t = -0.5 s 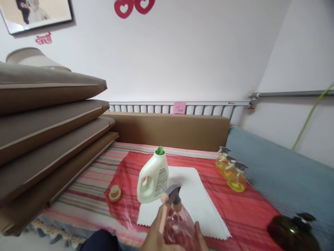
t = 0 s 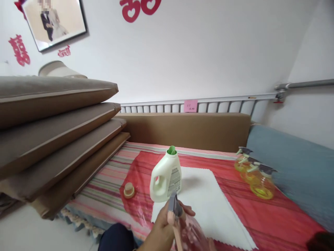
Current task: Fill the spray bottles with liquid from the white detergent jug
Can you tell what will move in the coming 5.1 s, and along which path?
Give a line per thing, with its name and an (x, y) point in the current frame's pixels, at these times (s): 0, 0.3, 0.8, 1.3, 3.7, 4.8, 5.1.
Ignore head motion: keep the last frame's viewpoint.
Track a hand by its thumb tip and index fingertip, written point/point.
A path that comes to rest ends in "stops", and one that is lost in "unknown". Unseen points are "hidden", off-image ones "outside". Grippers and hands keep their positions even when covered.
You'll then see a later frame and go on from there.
clear pink spray bottle: (191, 234) (192, 238) (191, 238) (192, 241) (247, 215) (247, 172) (245, 167)
gray and pink spray head: (174, 206) (176, 204) (176, 190) (172, 193) (161, 182) (177, 194) (177, 195)
white detergent jug: (167, 176) (167, 176) (167, 176) (167, 176) (175, 182) (189, 194) (189, 194)
left hand: (184, 213)/(189, 212) (184, 215)/(185, 201) (182, 203)/(179, 192) (181, 206)/(179, 192) (169, 182)/(166, 172) (186, 199)/(181, 180) (186, 199)/(181, 180)

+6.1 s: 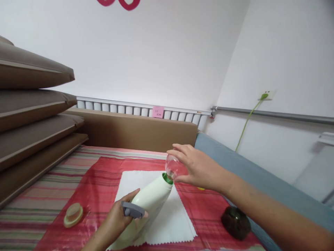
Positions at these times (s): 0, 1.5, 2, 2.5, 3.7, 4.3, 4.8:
clear pink spray bottle: (175, 166) hidden hidden (149, 247) (146, 247) outside outside
gray and pink spray head: (134, 211) (118, 190) (78, 194) (93, 198) (103, 205) (113, 204) (104, 206)
white detergent jug: (145, 208) (137, 183) stops
left hand: (144, 214)/(140, 190) (126, 190)/(123, 177) (95, 189)/(95, 177) (107, 196)/(108, 183) (122, 203)/(127, 204) (127, 210)/(127, 222) (121, 209)/(120, 220)

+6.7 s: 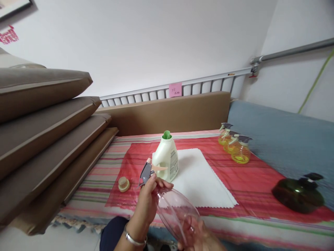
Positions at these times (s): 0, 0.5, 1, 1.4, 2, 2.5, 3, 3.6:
clear pink spray bottle: (178, 215) (174, 212) (176, 214) (176, 214) (178, 216) (176, 212) (176, 218) (180, 223)

